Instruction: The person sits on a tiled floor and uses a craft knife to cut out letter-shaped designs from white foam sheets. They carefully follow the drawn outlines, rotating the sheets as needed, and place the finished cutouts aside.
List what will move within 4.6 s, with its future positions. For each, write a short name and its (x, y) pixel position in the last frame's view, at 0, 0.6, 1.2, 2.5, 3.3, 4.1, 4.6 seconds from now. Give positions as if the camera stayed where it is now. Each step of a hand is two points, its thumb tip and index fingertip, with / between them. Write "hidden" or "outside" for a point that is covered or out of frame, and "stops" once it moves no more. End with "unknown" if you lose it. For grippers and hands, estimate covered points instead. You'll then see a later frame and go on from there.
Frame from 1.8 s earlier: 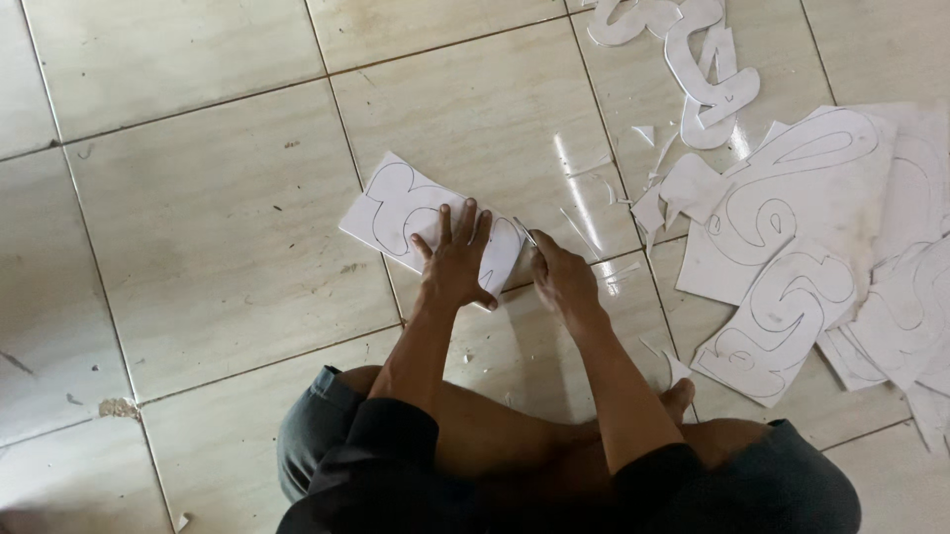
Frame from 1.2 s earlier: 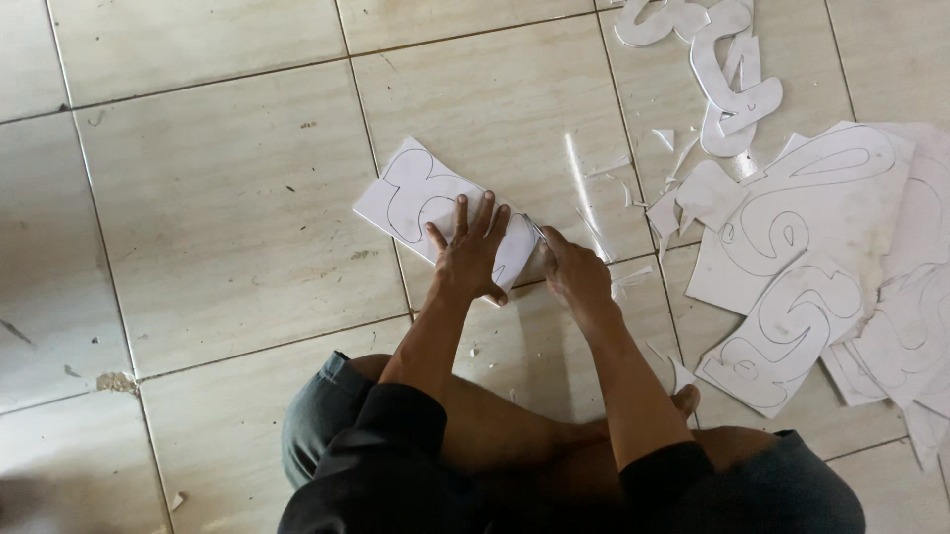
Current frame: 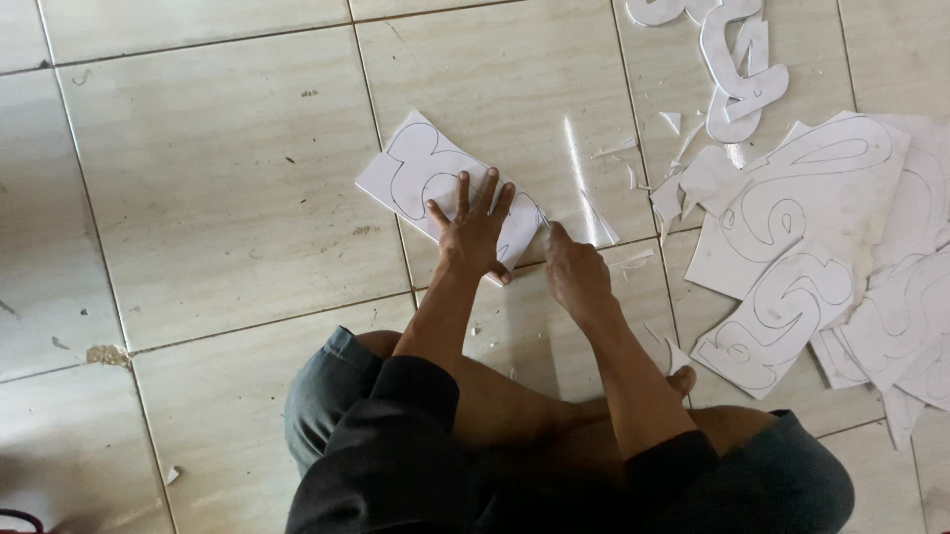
craft knife: (549, 225) (546, 236) (542, 243) (543, 212) (543, 231) (544, 240) (539, 264)
right hand: (554, 259)/(554, 232) (548, 260)/(549, 242) (540, 260)/(543, 249) (547, 230)/(548, 216) (544, 263)/(546, 251) (548, 262)/(548, 256) (536, 281)/(542, 269)

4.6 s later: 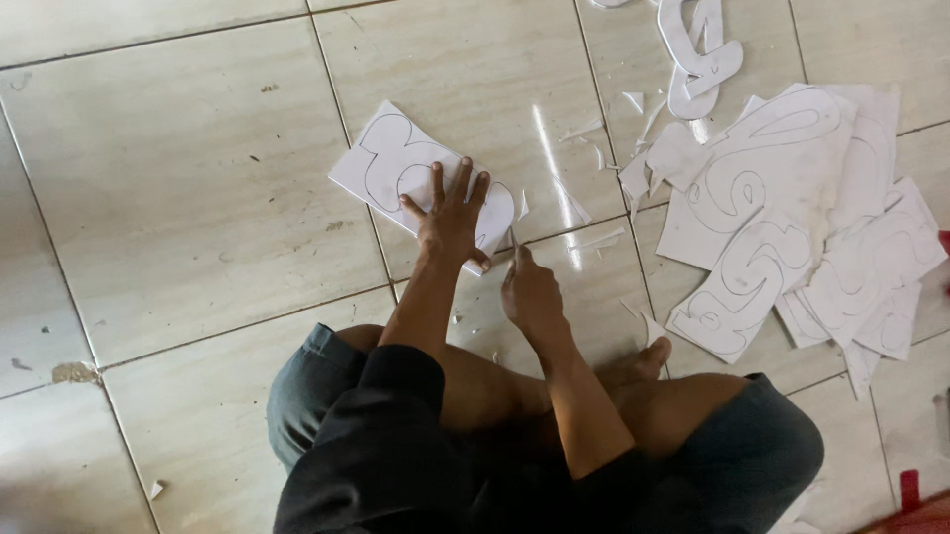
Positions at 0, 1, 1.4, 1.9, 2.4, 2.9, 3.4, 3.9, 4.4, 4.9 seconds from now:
white foam sheet with drawn letter outline: (422, 185) (457, 143) (495, 147) (483, 136) (485, 137) (486, 135) (484, 138) (487, 140) (496, 150) (495, 151)
craft knife: (515, 249) (547, 203) (514, 207) (482, 200) (470, 193) (468, 193) (479, 199) (482, 216) (478, 204) (471, 198)
left hand: (487, 271)/(484, 178) (469, 238)/(482, 181) (454, 215)/(428, 151) (449, 214)/(432, 149) (449, 213)/(434, 147) (447, 213)/(434, 146) (448, 211)/(432, 148) (448, 214)/(433, 148) (448, 218)/(443, 150) (446, 216)/(442, 150)
right hand: (513, 266)/(519, 254) (542, 218)/(541, 204) (512, 217)/(511, 205) (493, 216)/(482, 196) (485, 216)/(474, 196) (491, 214)/(475, 194) (507, 218)/(485, 203) (496, 240)/(491, 219) (484, 222)/(478, 204) (484, 222)/(476, 202)

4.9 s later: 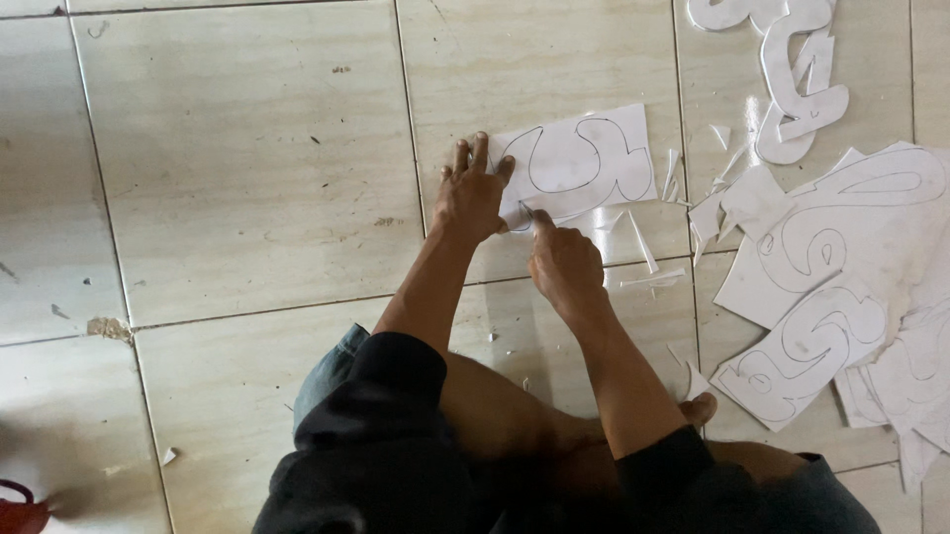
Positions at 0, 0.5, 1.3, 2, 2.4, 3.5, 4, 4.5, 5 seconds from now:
white foam sheet with drawn letter outline: (567, 169) (568, 168) (574, 177) (579, 190) stops
craft knife: (533, 215) (537, 223) (557, 240) (536, 222) (535, 221) (547, 236) (557, 249) (543, 225) (539, 222)
right hand: (543, 242)/(537, 219) (558, 258)/(550, 231) (558, 260)/(559, 238) (547, 248)/(542, 221) (548, 250)/(543, 226) (572, 262)/(560, 250) (581, 276)/(567, 266) (555, 246)/(546, 226) (553, 246)/(547, 230)

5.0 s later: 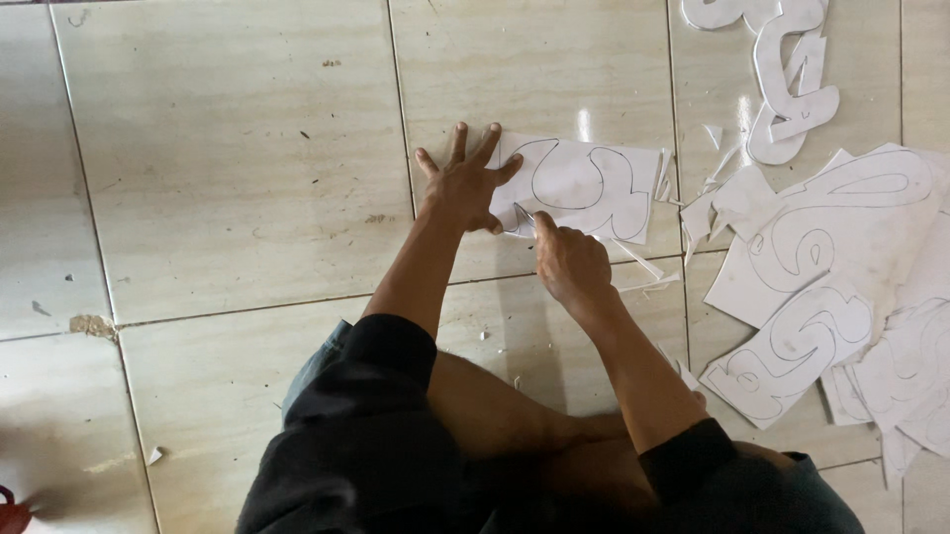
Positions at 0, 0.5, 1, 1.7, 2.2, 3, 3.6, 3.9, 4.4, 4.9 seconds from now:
white foam sheet with drawn letter outline: (573, 188) (576, 186) (582, 177) (659, 112) (691, 108) (590, 77) (523, 140) stops
craft knife: (533, 218) (544, 236) (592, 241) (699, 210) (709, 221) (717, 204) (566, 220) stops
left hand: (499, 233)/(518, 164) (500, 232)/(520, 159) (515, 239)/(522, 139) (564, 200)/(561, 175) (569, 199)/(571, 172) (527, 177)/(520, 153) (528, 244)/(539, 207) (524, 237)/(538, 209) stops
right hand: (547, 242)/(540, 227) (567, 262)/(556, 252) (577, 254)/(581, 251) (667, 218)/(666, 227) (686, 219)/(685, 237) (697, 213)/(693, 201) (570, 239)/(567, 220) (570, 234)/(567, 215) (573, 237)/(564, 213) (582, 243)/(570, 217)

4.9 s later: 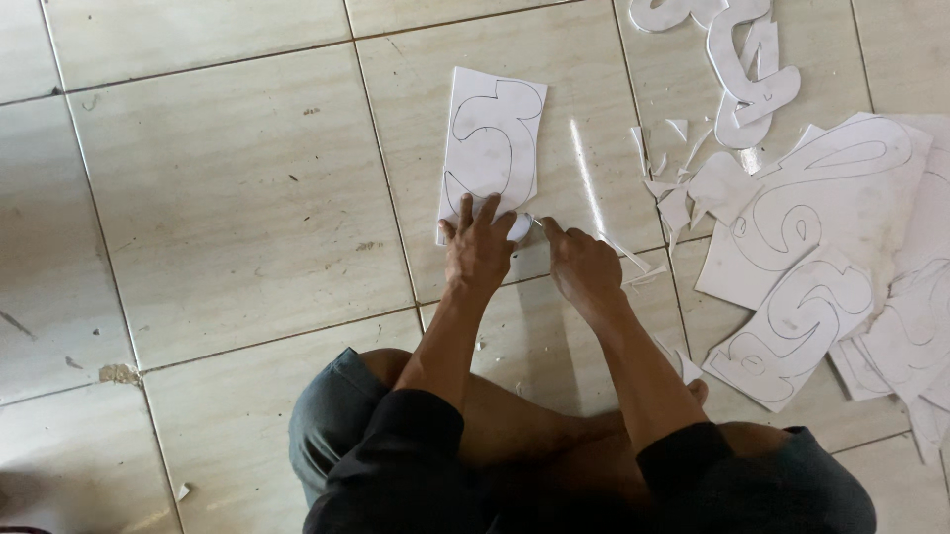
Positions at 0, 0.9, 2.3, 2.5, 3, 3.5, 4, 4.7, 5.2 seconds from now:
white foam sheet with drawn letter outline: (491, 157) (484, 153) (488, 154) (487, 154) (489, 153) (480, 160) (470, 170) stops
craft knife: (542, 223) (551, 236) (540, 215) (540, 215) (540, 214) (563, 236) (546, 219) stops
right hand: (561, 248)/(548, 224) (553, 265)/(554, 233) (552, 231)/(542, 225) (551, 230)/(542, 230) (555, 233)/(548, 232) (571, 255)/(568, 234) (556, 248)/(549, 217) (554, 247)/(546, 218) (556, 255)/(548, 223)

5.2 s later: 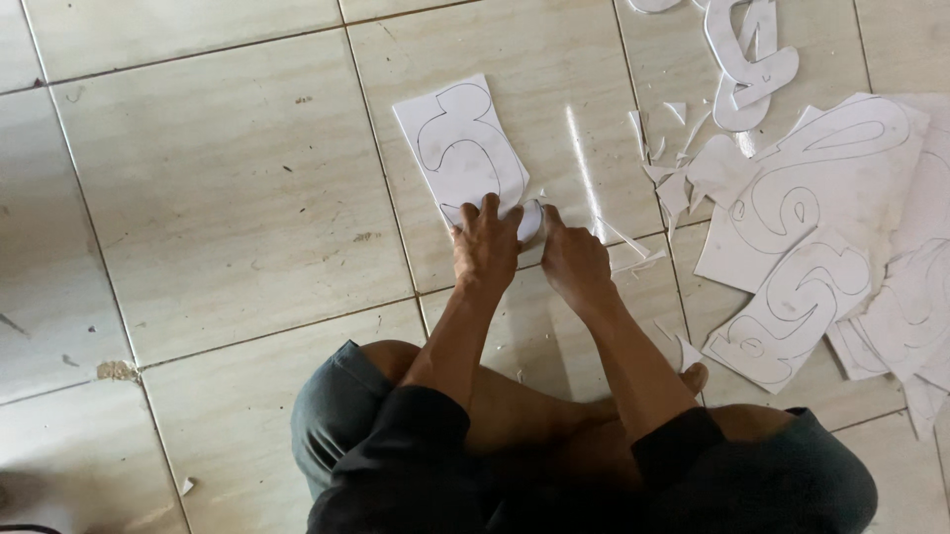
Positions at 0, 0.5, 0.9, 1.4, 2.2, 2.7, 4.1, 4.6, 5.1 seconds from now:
white foam sheet with drawn letter outline: (465, 160) (468, 159) (466, 158) (467, 158) (462, 158) (507, 180) (508, 216) stops
craft knife: (545, 211) (549, 214) (551, 208) (545, 209) (550, 232) (567, 222) (568, 208) (560, 206) (561, 201)
left hand: (513, 248)/(515, 217) (515, 249)/(516, 217) (514, 250)/(515, 217) (514, 249)/(516, 217) (516, 246)/(516, 214) (498, 254)/(518, 245) (504, 275)/(511, 211) (518, 275)/(526, 207) (517, 272)/(525, 205)
right hand: (555, 244)/(546, 212) (557, 242)/(550, 213) (562, 233)/(557, 210) (556, 234)/(545, 209) (557, 267)/(552, 230) (559, 229)/(560, 210) (568, 221)/(565, 200) (566, 226)/(562, 206) (572, 220)/(564, 208)

